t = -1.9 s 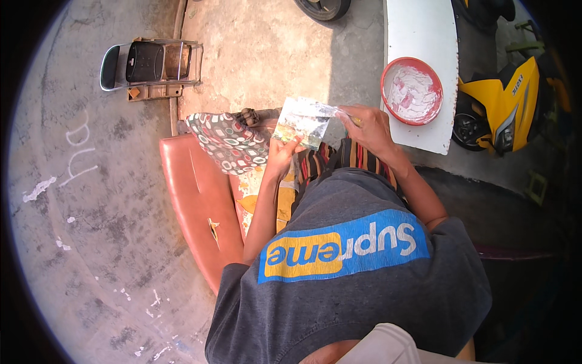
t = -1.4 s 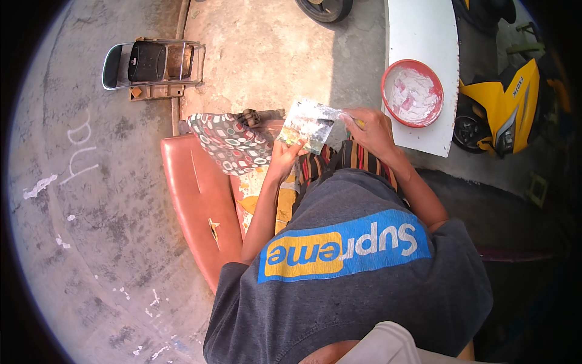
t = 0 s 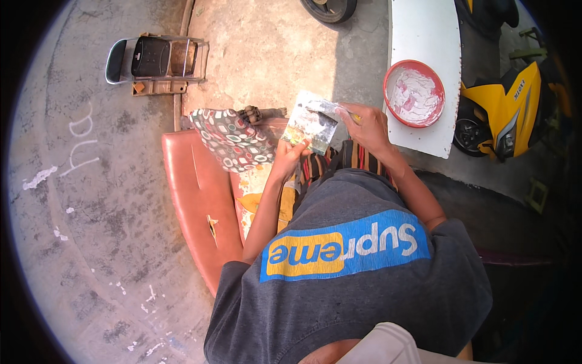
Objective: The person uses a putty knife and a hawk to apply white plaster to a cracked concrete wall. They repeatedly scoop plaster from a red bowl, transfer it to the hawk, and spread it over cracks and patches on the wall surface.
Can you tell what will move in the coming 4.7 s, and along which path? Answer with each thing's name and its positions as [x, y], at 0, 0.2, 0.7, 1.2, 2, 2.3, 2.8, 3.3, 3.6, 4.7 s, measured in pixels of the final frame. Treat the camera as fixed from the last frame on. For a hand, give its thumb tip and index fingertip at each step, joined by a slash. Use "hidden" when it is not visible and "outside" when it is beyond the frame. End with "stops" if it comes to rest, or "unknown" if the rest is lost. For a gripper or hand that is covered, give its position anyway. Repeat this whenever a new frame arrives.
wide metal scraper plate (hawk): [310, 127] [304, 125] [286, 119] [279, 122] [298, 111] [299, 108] [289, 110] [274, 113] stops
putty knife with wooden handle: [336, 109] [343, 109] [331, 106] [325, 101] [339, 84] [342, 77] [344, 74] [327, 112] [327, 108] [336, 108]
left hand: [306, 138]/[293, 139] [304, 135]/[291, 137] [285, 128]/[288, 123] [282, 135]/[305, 125] [293, 135]/[294, 136] [316, 132]/[319, 125] [298, 122]/[306, 130] [292, 123]/[294, 140] [291, 125]/[293, 142] [291, 131]/[283, 140]
right hand: [343, 112]/[344, 105] [348, 113]/[348, 106] [342, 109]/[339, 102] [336, 105]/[324, 114] [323, 107]/[330, 97] [325, 100]/[334, 91] [330, 97]/[339, 92] [337, 119]/[335, 115] [333, 114]/[331, 110] [344, 114]/[342, 109]

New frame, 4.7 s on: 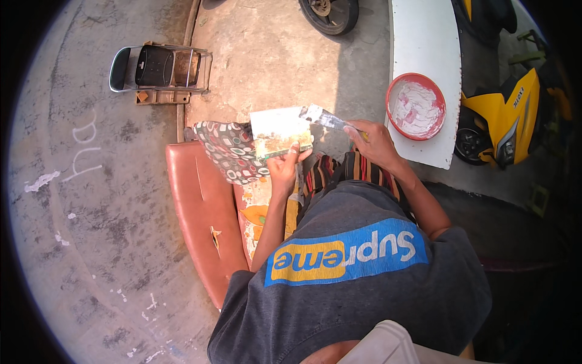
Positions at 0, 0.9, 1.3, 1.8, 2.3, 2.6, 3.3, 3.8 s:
putty knife with wooden handle: [341, 125] [329, 127] [336, 131] [336, 136] [342, 139] [326, 136] [322, 137] [329, 131]
left hand: [296, 147]/[288, 156] [293, 153]/[277, 162] [290, 155]/[288, 165] [290, 156]/[293, 163] [288, 154]/[279, 171] [293, 154]/[288, 173] [289, 151]/[277, 168] [292, 157]/[285, 176]
right hand: [349, 130]/[346, 125] [341, 131]/[336, 125] [344, 136]/[341, 129] [345, 140]/[341, 135] [349, 141]/[344, 136] [336, 143]/[333, 135] [337, 142]/[333, 134] [338, 135]/[335, 129]

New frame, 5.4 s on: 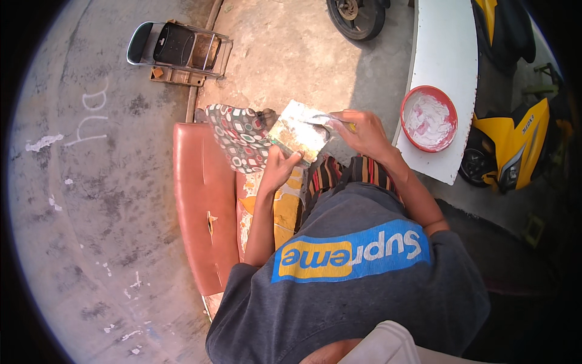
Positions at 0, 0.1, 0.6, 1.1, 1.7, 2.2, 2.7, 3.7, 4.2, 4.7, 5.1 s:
wide metal scraper plate (hawk): [299, 132] [294, 131] [309, 141] [289, 129] [288, 130] [273, 121] [270, 117] [300, 142] [304, 141] [302, 135] [294, 166]
putty knife with wooden handle: [333, 119] [332, 115] [325, 109] [339, 124] [319, 122] [339, 119] [339, 116] [357, 123] [341, 136] [341, 84] [369, 92]
left hand: [301, 151]/[291, 160] [300, 148]/[292, 157] [310, 152]/[304, 156] [282, 138]/[280, 121] [281, 130]/[282, 115] [267, 124]/[270, 111] [263, 119]/[262, 107] [295, 135]/[303, 118] [302, 131]/[311, 120] [299, 131]/[300, 125] [289, 204]/[281, 206]
right hand: [335, 124]/[332, 117] [341, 119]/[339, 112] [334, 114]/[332, 106] [346, 132]/[344, 120] [336, 131]/[319, 121] [355, 129]/[341, 120] [355, 126]/[347, 117] [366, 117]/[367, 117] [347, 128]/[353, 130] [355, 76]/[344, 82] [383, 99]/[372, 93]

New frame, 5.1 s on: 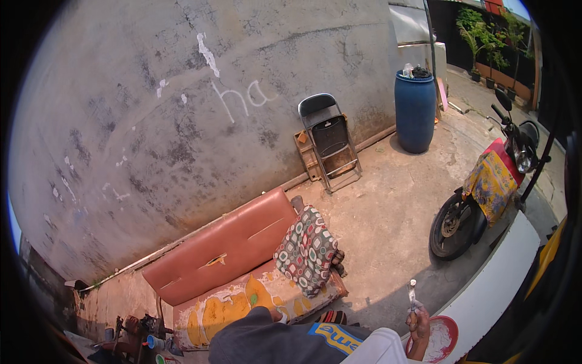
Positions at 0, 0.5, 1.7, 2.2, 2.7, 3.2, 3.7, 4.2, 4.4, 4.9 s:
wide metal scraper plate (hawk): [318, 302] [289, 310] [300, 286] [269, 207] [245, 163] [208, 109] [197, 96] stops
putty knife with wooden handle: [413, 301] [367, 258] [354, 130] [306, 116] [273, 95] [234, 67] [219, 55] [200, 25] stops
left hand: [279, 316]/[271, 311] [285, 304]/[276, 299] [294, 274]/[295, 278] [265, 208]/[269, 208] [247, 165]/[246, 163] [218, 108]/[208, 108] [206, 95]/[198, 94] stops
right hand: [417, 311]/[414, 303] [376, 261]/[368, 256] [360, 128]/[355, 131] [314, 115]/[308, 118] [279, 94]/[276, 96] [240, 67]/[236, 65] [224, 57]/[221, 53] [204, 27]/[201, 24] stops

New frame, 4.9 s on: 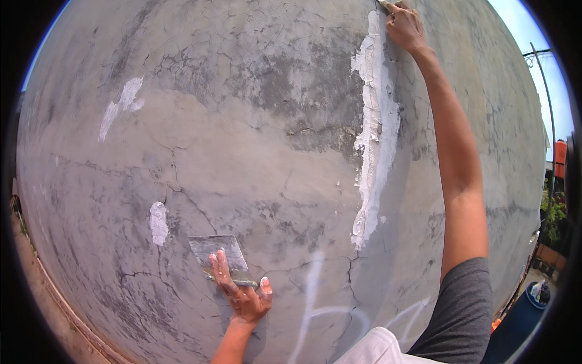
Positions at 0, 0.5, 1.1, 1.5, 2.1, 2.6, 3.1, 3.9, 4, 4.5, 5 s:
wide metal scraper plate (hawk): [221, 260] [223, 258] [219, 258] [219, 255] [350, 362] hidden hidden hidden hidden hidden hidden
putty knife with wooden handle: [387, 6] outside [399, 9] [448, 94] outside hidden hidden hidden hidden hidden hidden
left hand: [263, 280]/[232, 257] [266, 280]/[239, 256] [260, 281]/[227, 259] [257, 277]/[223, 258] outside/[353, 360] unknown
right hand: [392, 18]/[387, 9] [401, 3]/outside [410, 22]/[400, 8] [458, 132]/[453, 102] outside unknown

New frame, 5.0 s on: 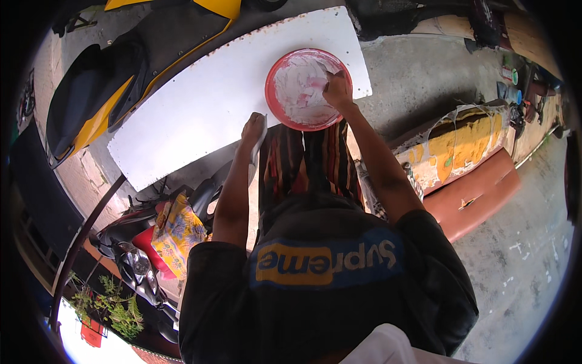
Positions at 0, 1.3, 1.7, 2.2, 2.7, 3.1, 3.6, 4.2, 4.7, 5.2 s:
wide metal scraper plate (hawk): [260, 138] [271, 119] [270, 113] [267, 107] [272, 105] [286, 107] [287, 109] [283, 112] [282, 107] [317, 131]
putty knife with wooden handle: [326, 73] [293, 65] [304, 49] [302, 66] [304, 75] [347, 63] [342, 69] [391, 70] [366, 77] [382, 65]
red plastic bowl of plaster: [308, 89] [309, 71] [315, 62] [318, 53] [326, 47] [339, 51] [345, 53] [345, 52] [342, 46] [372, 57]
left hand: [265, 117]/[262, 116] [268, 89]/[281, 96] [270, 82]/[281, 86] [271, 79]/[274, 73] [279, 79]/[281, 72] [292, 81]/[291, 70] [295, 80]/[294, 76] [289, 77]/[285, 72] [284, 80]/[290, 76] [316, 87]/[299, 44]
right hand: [329, 85]/[327, 74] [297, 80]/[291, 65] [306, 65]/[303, 49] [308, 87]/[304, 69] [314, 93]/[309, 74] [347, 81]/[349, 63] [344, 90]/[346, 72] [394, 87]/[397, 79] [371, 89]/[375, 80] [382, 73]/[382, 61]

